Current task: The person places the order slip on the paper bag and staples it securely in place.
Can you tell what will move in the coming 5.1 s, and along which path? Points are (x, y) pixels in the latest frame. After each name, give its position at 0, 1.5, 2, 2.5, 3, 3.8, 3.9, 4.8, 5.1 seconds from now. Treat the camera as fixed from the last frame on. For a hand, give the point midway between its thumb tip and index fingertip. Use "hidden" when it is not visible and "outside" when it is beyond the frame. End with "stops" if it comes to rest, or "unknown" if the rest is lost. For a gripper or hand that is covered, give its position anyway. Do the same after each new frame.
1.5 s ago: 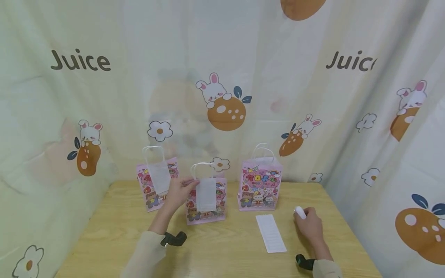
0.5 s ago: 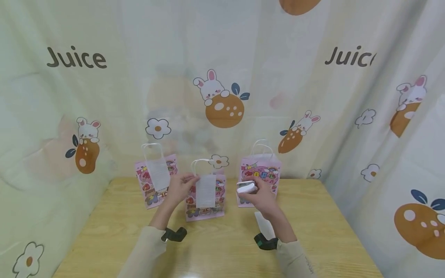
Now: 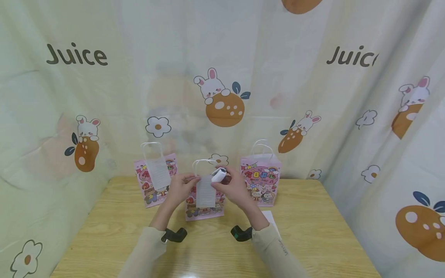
small white stapler: (219, 175) (204, 177) (204, 175) (203, 178) (202, 179) (201, 179) (199, 178) (224, 172) (242, 183)
right hand: (221, 175) (210, 176) (210, 176) (212, 184) (211, 184) (208, 182) (207, 181) (225, 172) (245, 182)

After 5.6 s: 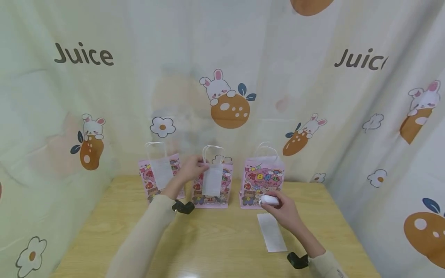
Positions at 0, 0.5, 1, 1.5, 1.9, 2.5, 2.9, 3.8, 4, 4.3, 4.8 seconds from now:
small white stapler: (269, 201) (291, 212) (305, 210) (309, 210) (310, 212) (309, 216) (307, 217) (311, 220) stops
left hand: (216, 166) (214, 158) (210, 149) (203, 179) (204, 213) (211, 229) (216, 232) (248, 225) (253, 221) (259, 217) (268, 219)
right hand: (269, 199) (291, 208) (306, 205) (309, 205) (309, 207) (309, 211) (308, 212) (305, 201) (299, 202) (292, 208) (289, 213)

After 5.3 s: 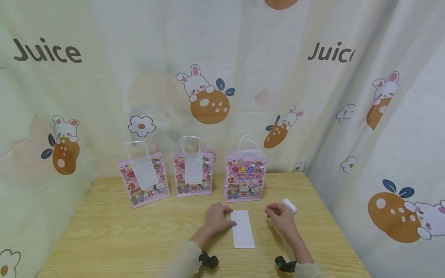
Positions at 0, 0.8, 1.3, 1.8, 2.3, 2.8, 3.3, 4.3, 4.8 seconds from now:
pink cartoon paper bag: (245, 177) (245, 177) (245, 177) (245, 178) (239, 182) (231, 189) (229, 192) (226, 197) (223, 201)
white order slip: (243, 229) (225, 230) (229, 207) (234, 188) (243, 186) (236, 193) (235, 199) (226, 193) (222, 193)
left hand: (241, 214) (224, 212) (228, 191) (236, 172) (241, 175) (233, 180) (230, 185) (226, 177) (227, 174)
right hand: (273, 206) (272, 184) (271, 161) (264, 159) (256, 168) (251, 182) (249, 189) (251, 176) (243, 179)

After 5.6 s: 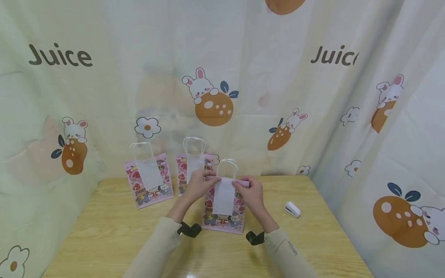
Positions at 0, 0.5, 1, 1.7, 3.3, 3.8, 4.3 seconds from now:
small white stapler: (293, 209) (293, 209) (292, 209) (292, 208) (245, 183) (225, 181) (219, 183)
left hand: (227, 176) (224, 180) (223, 179) (220, 181) stops
right hand: (242, 181) (241, 181) (274, 186) (295, 203) (247, 181) (228, 181) (224, 182)

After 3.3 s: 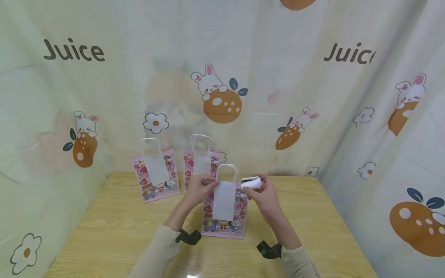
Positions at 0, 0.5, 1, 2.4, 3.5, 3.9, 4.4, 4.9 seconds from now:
small white stapler: (252, 183) (232, 181) (226, 182) stops
left hand: (226, 181) (227, 182) (227, 182) (233, 186) (231, 182) (229, 179) stops
right hand: (253, 181) (235, 180) (230, 181) (236, 190) (228, 187) (228, 185) (230, 178) (228, 180)

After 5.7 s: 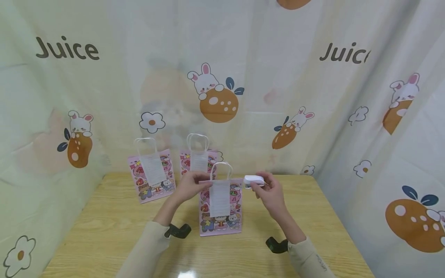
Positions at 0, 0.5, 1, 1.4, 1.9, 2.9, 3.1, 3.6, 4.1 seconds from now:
small white stapler: (254, 181) (269, 188) (282, 197) (284, 203) (280, 204) (279, 205) (281, 204) (288, 201) hidden
pink cartoon paper bag: (221, 207) (221, 207) (231, 196) (240, 186) (239, 182) stops
white order slip: (220, 198) (220, 198) (231, 189) (238, 179) (238, 175) stops
left hand: (219, 180) (226, 180) (239, 172) (248, 163) (247, 158) (236, 140) (226, 148) (194, 187) unknown
right hand: (260, 177) (274, 186) (285, 193) (287, 199) (283, 201) (282, 201) (284, 200) (293, 197) unknown

